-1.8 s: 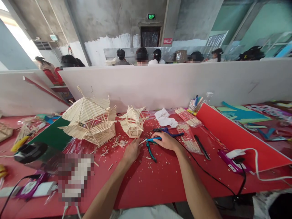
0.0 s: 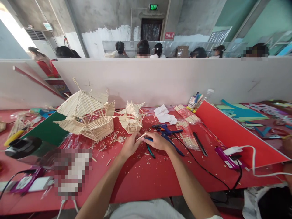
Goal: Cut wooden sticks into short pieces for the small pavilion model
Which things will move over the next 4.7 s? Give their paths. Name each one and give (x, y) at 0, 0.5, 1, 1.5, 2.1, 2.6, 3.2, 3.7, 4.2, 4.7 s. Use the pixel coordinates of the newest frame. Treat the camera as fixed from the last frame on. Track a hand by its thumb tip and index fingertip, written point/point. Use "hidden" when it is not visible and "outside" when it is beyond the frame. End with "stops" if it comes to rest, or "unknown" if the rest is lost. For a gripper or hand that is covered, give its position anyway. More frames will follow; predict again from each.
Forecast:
light blue pen-like tool: (149, 139) (152, 128) (153, 127) (151, 127) (151, 132) stops
blue hot glue gun: (162, 127) (162, 127) (162, 127) (162, 127) (162, 127) (162, 127) (167, 127) (168, 118) (165, 122) (165, 122)
right hand: (144, 141)/(142, 140) (153, 130)/(148, 125) (154, 126)/(151, 124) (153, 129)/(147, 120) (146, 148)/(151, 137) (152, 132)/(153, 129) (171, 130)/(166, 127) (171, 122)/(173, 121) (164, 133)/(165, 127) (168, 141)/(166, 133)

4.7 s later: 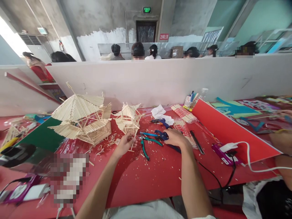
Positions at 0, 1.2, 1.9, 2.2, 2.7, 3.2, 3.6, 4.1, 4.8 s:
dark blue cutting pliers: (163, 136) (153, 126) (145, 135) (146, 134) (146, 134) (144, 134) (138, 140) (133, 141) (129, 141)
left hand: (137, 139)/(135, 138) (138, 139)/(136, 138) (137, 138)/(136, 136) (138, 139)/(137, 134) (139, 139)/(138, 134) (138, 139)/(139, 135) (136, 144)/(141, 137) (136, 144)/(140, 138) (129, 144)/(136, 135)
right hand: (166, 141)/(163, 133) (154, 127)/(148, 124) (151, 142)/(149, 140) (150, 141)/(148, 140) (149, 141)/(148, 140) (148, 141)/(148, 140) (146, 145)/(146, 144) (145, 145)/(144, 145) (142, 142)/(144, 141)

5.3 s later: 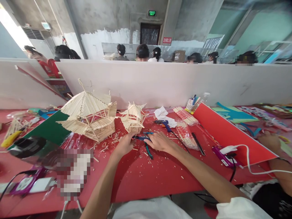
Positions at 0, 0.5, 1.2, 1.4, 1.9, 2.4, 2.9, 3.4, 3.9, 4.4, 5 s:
dark blue cutting pliers: (143, 138) (143, 138) (157, 128) (156, 128) (160, 130) stops
thin wooden stick: (134, 137) (134, 137) (129, 147) stops
short cut wooden stick piece: hidden hidden hidden hidden hidden (134, 135) (141, 135) (137, 131) (137, 132) (131, 125) (131, 125)
left hand: (133, 142)/(140, 133) (132, 141)/(140, 133) (126, 138)/(130, 137) (126, 138)/(130, 136) (131, 137)/(133, 137) (135, 135)/(136, 135) (140, 138)/(141, 138) (129, 130)/(132, 128) stops
right hand: (145, 140)/(151, 140) (144, 140)/(150, 140) (157, 131)/(162, 126) (155, 131)/(161, 127) (153, 132)/(157, 128) (154, 131)/(154, 128) (144, 132)/(142, 133) (145, 133)/(141, 133) (145, 134)/(141, 135) (137, 130)/(131, 127) (136, 129)/(130, 127)

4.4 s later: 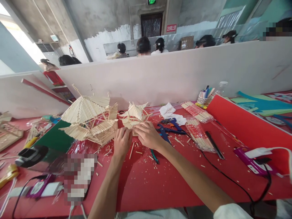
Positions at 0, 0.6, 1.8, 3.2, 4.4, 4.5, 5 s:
thin wooden stick: (132, 150) (132, 150) (132, 150) hidden hidden hidden (140, 140)
short cut wooden stick piece: (132, 128) (132, 128) (132, 126) (143, 141) stops
left hand: (131, 132)/(133, 131) (130, 132)/(131, 131) (129, 132)/(132, 128) (140, 142)/(143, 143) (134, 146)/(136, 145) (133, 146)/(136, 145) (140, 140)/(141, 137)
right hand: (138, 133)/(131, 131) (138, 132)/(131, 130) (138, 131)/(131, 128) (143, 139)/(144, 142) (145, 142)/(143, 140) (144, 142)/(142, 140) (142, 144)/(141, 142)

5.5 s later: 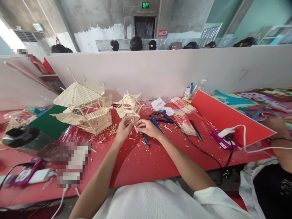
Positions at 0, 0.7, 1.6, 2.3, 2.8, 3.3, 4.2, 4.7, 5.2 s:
thin wooden stick: (135, 127) (137, 128) (139, 131) (139, 133) (138, 130) (139, 124) stops
left hand: (134, 122)/(132, 120) (137, 124)/(136, 120) (141, 126)/(139, 123) (139, 126)/(140, 125) (135, 123)/(135, 124) (135, 122)/(134, 123) (137, 125)/(137, 124) stops
right hand: (136, 129)/(137, 127) (138, 128)/(138, 126) (138, 125)/(140, 123) (138, 128)/(140, 124) (136, 128)/(138, 126) (139, 124)/(139, 123) stops

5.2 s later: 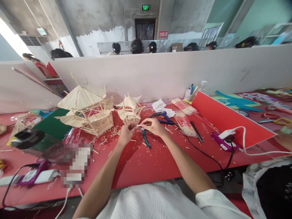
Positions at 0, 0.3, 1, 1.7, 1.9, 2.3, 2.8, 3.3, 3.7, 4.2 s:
thin wooden stick: (141, 125) (139, 126) (138, 129) (139, 129) (139, 130) (138, 130) (138, 131) (138, 131) (138, 128) (135, 126)
left hand: (139, 127)/(137, 125) (139, 127)/(139, 126) (137, 130)/(139, 129) (136, 131)/(140, 129) (137, 132)/(140, 130) (137, 132)/(139, 133) (136, 132)/(138, 133) (137, 133)/(140, 133) (134, 131)/(137, 132) (130, 129)/(131, 130)

